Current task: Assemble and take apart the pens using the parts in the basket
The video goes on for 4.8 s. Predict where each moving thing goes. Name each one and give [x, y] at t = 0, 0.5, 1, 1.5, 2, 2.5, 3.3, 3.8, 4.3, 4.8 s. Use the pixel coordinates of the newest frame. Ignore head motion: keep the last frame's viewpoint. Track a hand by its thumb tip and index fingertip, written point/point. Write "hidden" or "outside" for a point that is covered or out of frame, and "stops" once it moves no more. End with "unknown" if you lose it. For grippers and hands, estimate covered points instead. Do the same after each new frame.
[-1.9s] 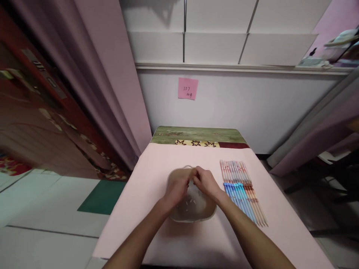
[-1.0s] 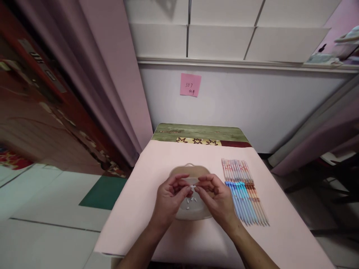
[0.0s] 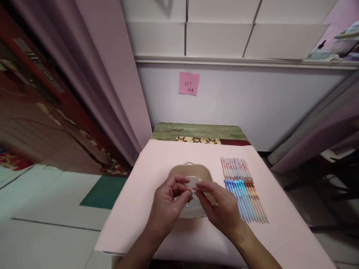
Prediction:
small white pen part: [194, 191] [195, 190] [193, 186] [176, 182] [171, 182] [184, 186] [187, 190] [189, 193] [192, 192] [194, 197]
left hand: [193, 191]/[188, 183] [194, 190]/[188, 179] [193, 187]/[196, 184] [178, 181]/[177, 178] [172, 181]/[172, 183] [184, 187]/[181, 184] [188, 190]/[187, 190] [189, 194]/[189, 194] [191, 194]/[191, 193] [189, 201]/[193, 199]
right hand: [201, 193]/[196, 186] [197, 190]/[198, 189] [196, 187]/[194, 186] [200, 184]/[197, 184] [194, 199]/[192, 198] [191, 184]/[191, 181] [189, 193]/[190, 191] [192, 195]/[190, 194] [195, 196]/[192, 192] [198, 199]/[195, 201]

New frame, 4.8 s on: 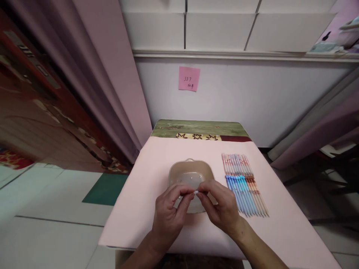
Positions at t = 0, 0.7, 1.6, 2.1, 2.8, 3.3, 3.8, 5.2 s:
left hand: [192, 196]/[195, 194] [191, 195]/[194, 196] [184, 178]/[190, 176] [172, 187]/[173, 188] [167, 207]/[166, 194] [176, 210]/[168, 194] stops
right hand: [201, 194]/[197, 196] [201, 195]/[197, 195] [198, 177]/[200, 179] unknown

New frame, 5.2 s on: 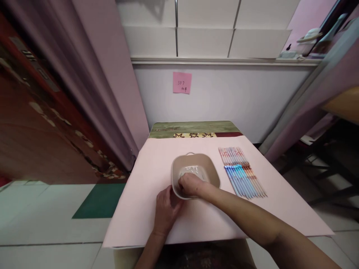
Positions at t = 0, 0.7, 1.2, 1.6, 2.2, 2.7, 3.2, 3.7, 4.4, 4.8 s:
beige plastic basket: [195, 176] [195, 176] [195, 176] [195, 176] [195, 176] [195, 176] [189, 175] [177, 176] [173, 162] [166, 158]
left hand: [181, 199]/[173, 186] [181, 199]/[173, 187] [181, 199]/[174, 187] [182, 199]/[174, 187] [183, 199]/[174, 187] [184, 197]/[176, 186] [173, 193]/[168, 182] [161, 187]/[153, 181] [172, 176]/[165, 175] [171, 169]/[158, 157]
right hand: [183, 188]/[183, 188] [204, 178]/[202, 176] [184, 177]/[185, 172] [194, 177]/[195, 173] [195, 176]/[190, 177] [219, 164]/[216, 159] [212, 180]/[207, 177] [236, 188]/[230, 188] [236, 184]/[232, 182] [229, 168]/[226, 167]

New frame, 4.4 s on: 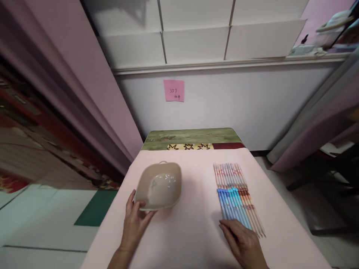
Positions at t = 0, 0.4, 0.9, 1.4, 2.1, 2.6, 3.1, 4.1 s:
beige plastic basket: [159, 187] [152, 181] stops
bunch of blue and orange pens: [239, 209] [239, 209] [239, 209] [239, 209] [239, 209] [227, 205] [226, 209] [163, 185]
left hand: [153, 209]/[146, 207] [152, 202]/[137, 188] [188, 171]/[183, 147] [186, 172]/[186, 148] [224, 206]/[223, 207] [232, 208]/[230, 207] [229, 219]/[232, 213] [168, 192]/[163, 180]
right hand: [225, 229]/[220, 225] [217, 207]/[214, 204] [212, 165]/[208, 142] [211, 168]/[206, 145] [251, 199]/[256, 204] [231, 206]/[236, 209] [230, 214]/[230, 215] [160, 194]/[168, 191]

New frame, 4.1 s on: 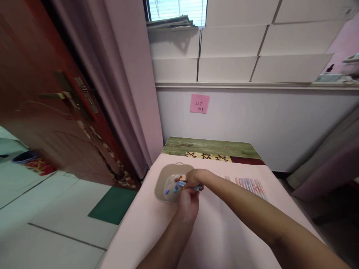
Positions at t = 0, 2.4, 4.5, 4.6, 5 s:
bunch of blue and orange pens: [188, 185] [194, 211] [196, 206] [194, 202] [186, 199]
left hand: [196, 191]/[192, 179] [173, 190]/[172, 187] [169, 177]/[171, 179] [184, 184]/[184, 187] [191, 190]/[190, 188]
right hand: [186, 193]/[193, 191] [195, 217]/[189, 210] [191, 212]/[190, 200] [189, 206]/[189, 195] [183, 201]/[182, 194]

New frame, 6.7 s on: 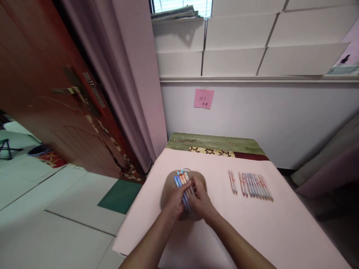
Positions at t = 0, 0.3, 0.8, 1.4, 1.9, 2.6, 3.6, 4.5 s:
bunch of blue and orange pens: [185, 188] [185, 186] [193, 187] [192, 184] [193, 181] [185, 196] [183, 203] [183, 203]
left hand: [191, 182]/[191, 181] [193, 188]/[189, 179] [197, 197]/[200, 185] [169, 178]/[182, 181] [171, 180]/[173, 179] [182, 185]/[179, 184] [183, 181]/[184, 179] [187, 177]/[186, 177]
right hand: [190, 196]/[191, 177] [192, 186]/[194, 173] [184, 194]/[183, 182] [197, 170]/[199, 170] [192, 166]/[194, 164] [194, 178]/[195, 175] [186, 187]/[182, 196] [191, 184]/[186, 195]

